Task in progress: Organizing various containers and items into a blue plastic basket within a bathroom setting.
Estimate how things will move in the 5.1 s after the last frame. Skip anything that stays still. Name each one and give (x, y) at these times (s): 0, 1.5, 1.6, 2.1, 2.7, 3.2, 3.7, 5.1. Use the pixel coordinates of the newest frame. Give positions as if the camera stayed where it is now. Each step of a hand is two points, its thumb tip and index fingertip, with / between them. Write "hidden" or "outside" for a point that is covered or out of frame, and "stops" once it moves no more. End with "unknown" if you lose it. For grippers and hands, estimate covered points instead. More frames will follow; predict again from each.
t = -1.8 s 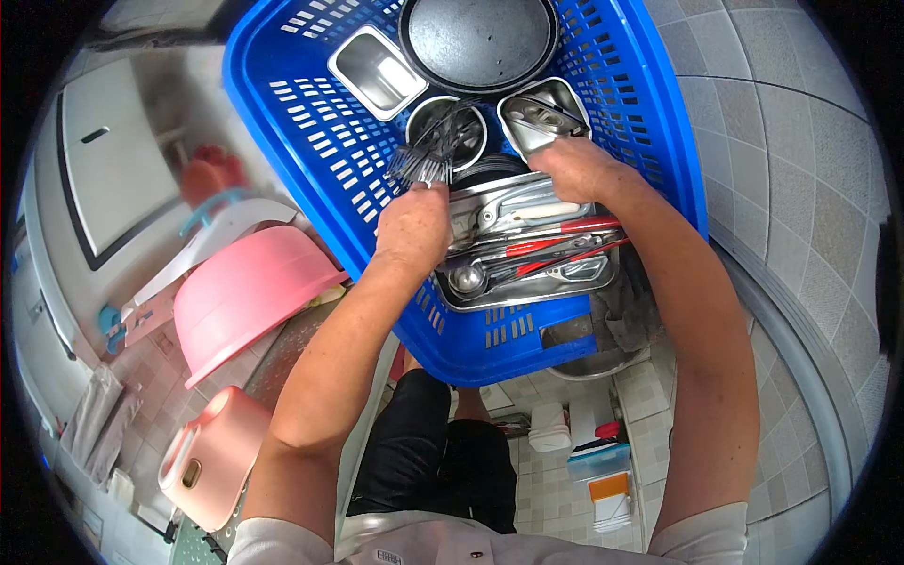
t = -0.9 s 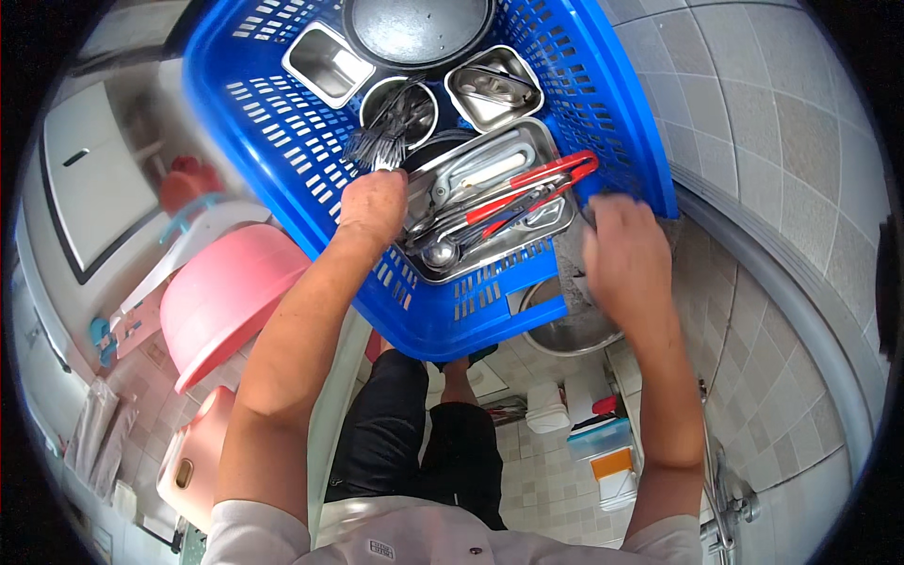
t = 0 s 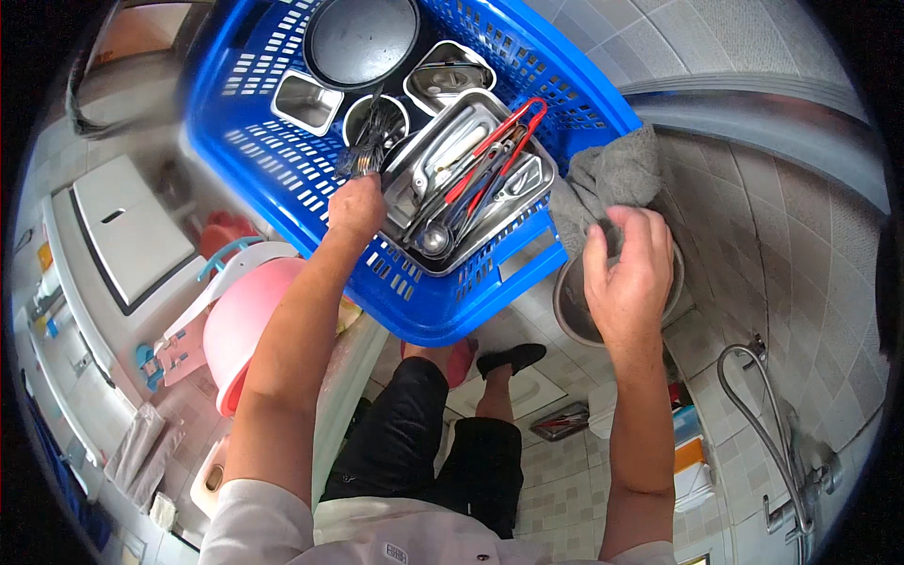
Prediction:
steel tray of utensils: (463, 181) (414, 186) (421, 214) (534, 361) (595, 393) (592, 403) (584, 420) (566, 437)
left hand: (372, 194)/(372, 192) (312, 145)/(325, 136) (314, 153)/(331, 144) (514, 282)/(530, 272) (597, 470)/(649, 427) (564, 445)/(626, 424) (558, 445)/(614, 432) (545, 451)/(594, 445)
right hand: (597, 236)/(609, 220) (576, 201)/(564, 192) (591, 249)/(575, 223) (581, 402)/(588, 384) (584, 438)/(597, 425) (579, 460)/(596, 442) (575, 474)/(593, 461) (559, 486)/(571, 471)

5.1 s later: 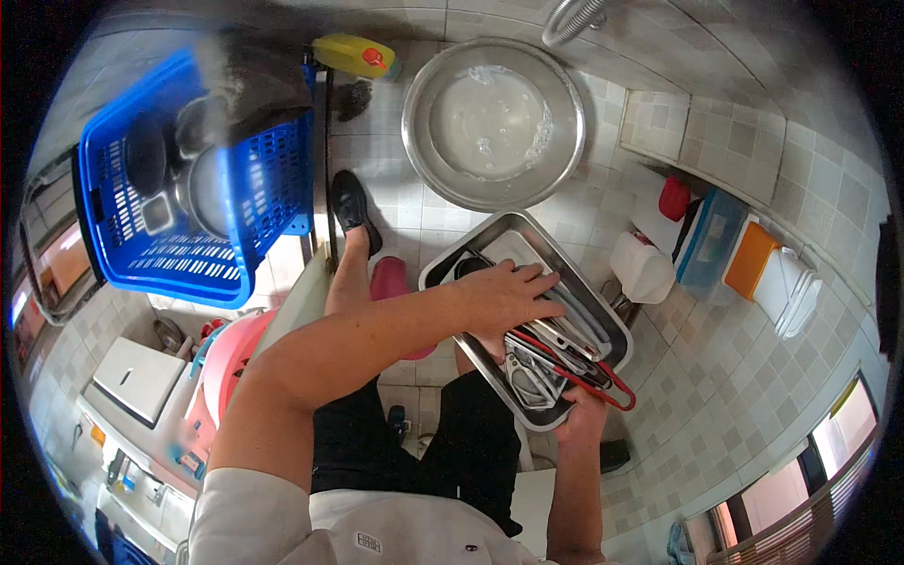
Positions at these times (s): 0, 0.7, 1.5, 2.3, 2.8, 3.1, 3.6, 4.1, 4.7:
steel tray of utensils: (525, 319) (531, 340) (552, 330) (277, 200) (155, 187) (195, 192) (234, 180) (244, 172) (229, 165)
left hand: (496, 351)/(565, 308) (504, 377)/(570, 335) (571, 381)/(619, 352) (287, 258)/(270, 165) (208, 195)/(156, 180) (248, 188)/(199, 183) (270, 178)/(228, 173) (276, 176)/(235, 177) (271, 186)/(224, 188)
right hand: (569, 391)/(585, 361) (572, 417)/(585, 386) (611, 443)/(638, 396) (501, 199)/(491, 169) (178, 129)/(180, 132) (203, 135)/(206, 141) (253, 113)/(261, 116) (262, 106)/(274, 104) (287, 198)/(284, 190)

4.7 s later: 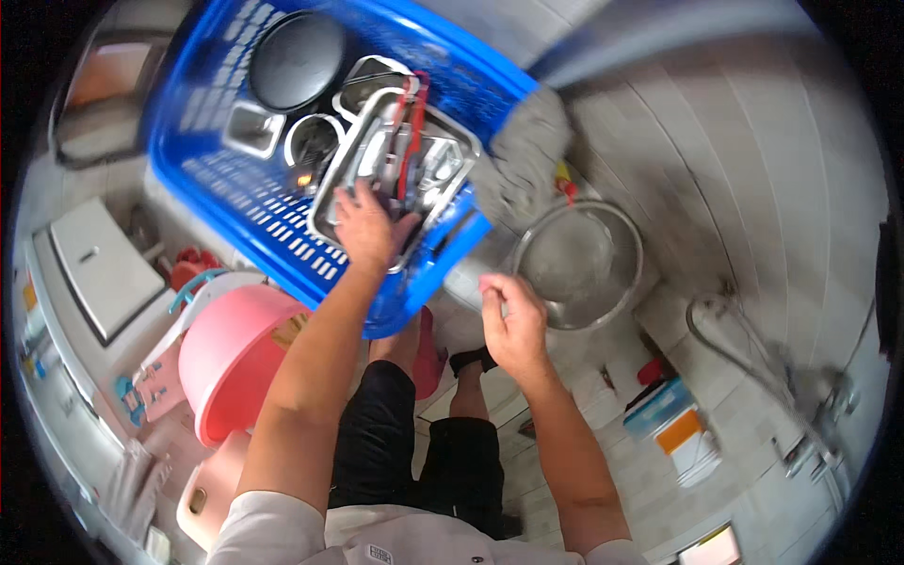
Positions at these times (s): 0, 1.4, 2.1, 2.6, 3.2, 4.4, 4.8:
steel tray of utensils: (395, 177) (438, 229) stops
red plastic lid: (651, 371) (651, 371) (651, 371) (653, 366) (646, 363) (654, 374) (618, 377)
left hand: (409, 219)/(358, 181) (463, 400)/(459, 384) (459, 398)/(453, 385) (446, 397)/(440, 387) (472, 399)/(467, 392) (464, 399)/(458, 392) (499, 395)/(496, 384)
right hand: (488, 293)/(486, 282) (519, 418)/(517, 414) (552, 400)/(558, 399) (634, 366)/(647, 360) (633, 347)/(642, 341) (643, 358)/(648, 355) (628, 374)/(630, 363)

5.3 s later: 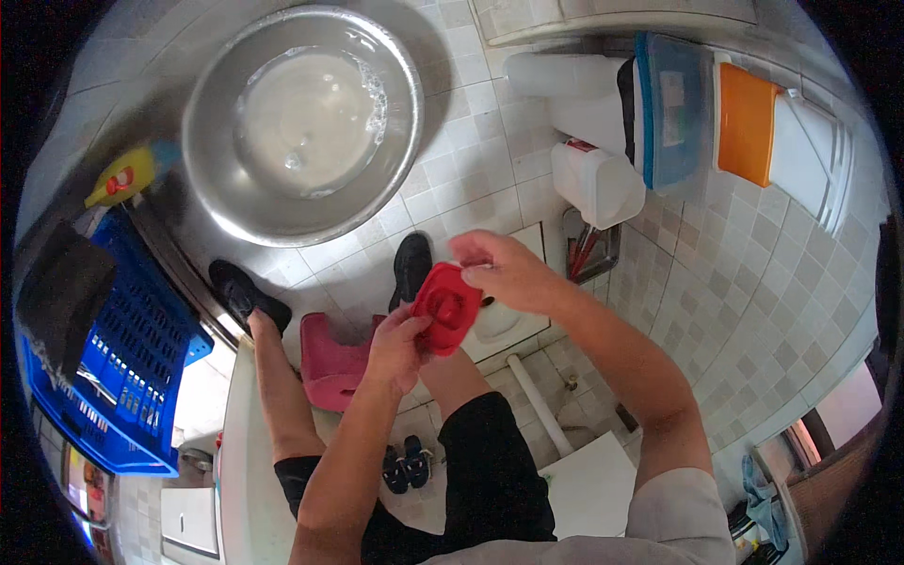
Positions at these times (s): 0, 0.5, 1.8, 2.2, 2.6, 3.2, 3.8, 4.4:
red plastic lid: (445, 308) (381, 351) (323, 388) (313, 386) (304, 420) (259, 446) (262, 486) (287, 489)
tall translucent plastic container: (562, 76) (552, 71) (521, 307) (460, 306) (420, 317) (375, 360) (373, 367) (300, 377)
left hand: (424, 313)/(429, 300) (366, 359)/(372, 358) (306, 392)/(307, 376) (294, 388)/(289, 371) (278, 390)/(286, 379) (243, 385)/(238, 329) (261, 385)/(285, 372) (289, 393)/(294, 382)
right hand: (480, 263)/(464, 233) (585, 85)/(563, 47) (545, 353)/(580, 318) (508, 390)/(567, 344) (497, 411)/(555, 342) (475, 435)/(507, 349) (490, 436)/(510, 338) (289, 422)/(283, 366)

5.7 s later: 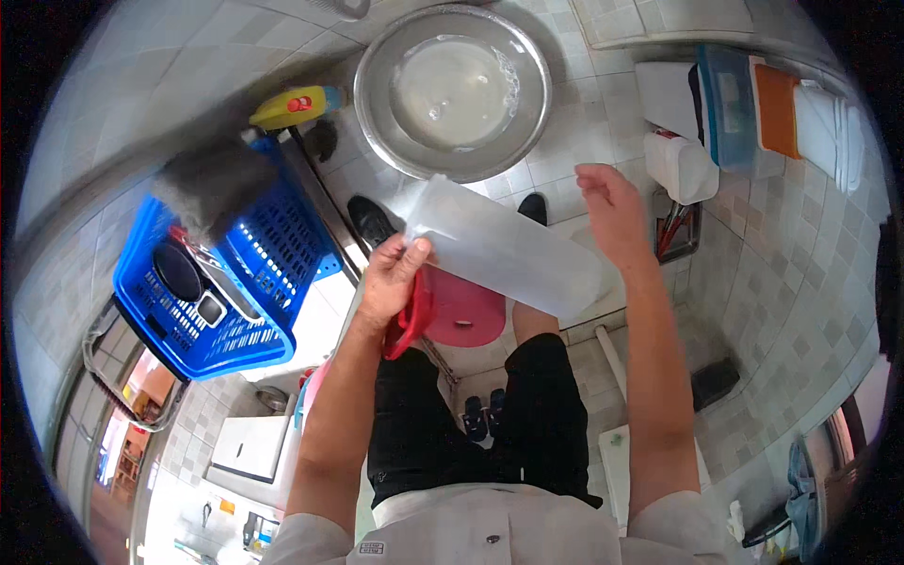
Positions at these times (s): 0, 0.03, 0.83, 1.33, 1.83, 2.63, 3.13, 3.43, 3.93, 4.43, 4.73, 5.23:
red plastic lid: (408, 314) (405, 312) (396, 318) (396, 327) (393, 327) (376, 336) (398, 346) (390, 341) (416, 349) (411, 343) (423, 355) (435, 349)
tall translucent plastic container: (501, 249) (499, 247) (481, 236) (491, 268) (495, 271) (494, 285) (509, 307) (505, 305) (487, 259) (592, 235) (619, 277) (641, 280)
left hand: (429, 248)/(438, 252) (423, 247)/(433, 250) (402, 247)/(412, 248) (424, 257)/(433, 262) (412, 260)/(421, 267) (373, 262)/(399, 270) (416, 276)/(430, 281) (404, 270)/(420, 276) (454, 283)/(446, 278) (394, 265)/(389, 250) (423, 277)/(422, 269) (435, 270)/(444, 271)
right hand: (589, 185)/(583, 173) (588, 185)/(582, 173) (561, 241)/(576, 200) (463, 271)/(441, 230) (570, 190)/(575, 183) (630, 231)/(634, 204) (499, 286)/(470, 248) (549, 213)/(560, 173) (524, 320)/(532, 223) (594, 293)/(614, 241) (617, 312)/(638, 282) (650, 315)/(654, 293)

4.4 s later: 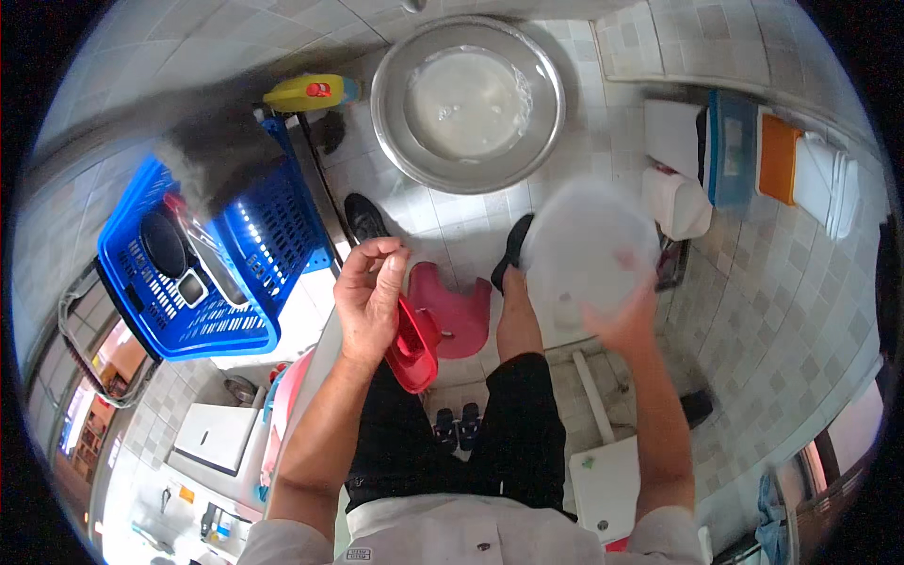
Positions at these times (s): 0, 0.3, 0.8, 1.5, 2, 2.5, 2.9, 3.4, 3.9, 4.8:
red plastic lid: (408, 343) (414, 358) (426, 354) (432, 334) (414, 328) (390, 332) (304, 298) (232, 271) (215, 271) (156, 303)
tall translucent plastic container: (589, 257) (608, 301) (629, 305) (601, 287) (561, 243) (453, 228) (393, 165) (323, 156) (213, 216) (193, 275)
left hand: (400, 262)/(396, 246) (423, 279)/(421, 271) (435, 273)/(441, 276) (415, 273)/(411, 260) (371, 289)/(407, 295) (336, 297)/(377, 299) (261, 273)/(284, 267) (206, 256)/(221, 255) (200, 273)/(210, 272) (158, 327)/(162, 321)
right hand: (586, 312)/(609, 265) (605, 333)/(625, 307) (636, 339)/(640, 319) (596, 345)/(632, 280) (546, 304)/(562, 210) (460, 276)/(429, 190) (432, 253)/(382, 160) (362, 241)/(331, 140) (231, 281)/(213, 193) (197, 289)/(174, 235)

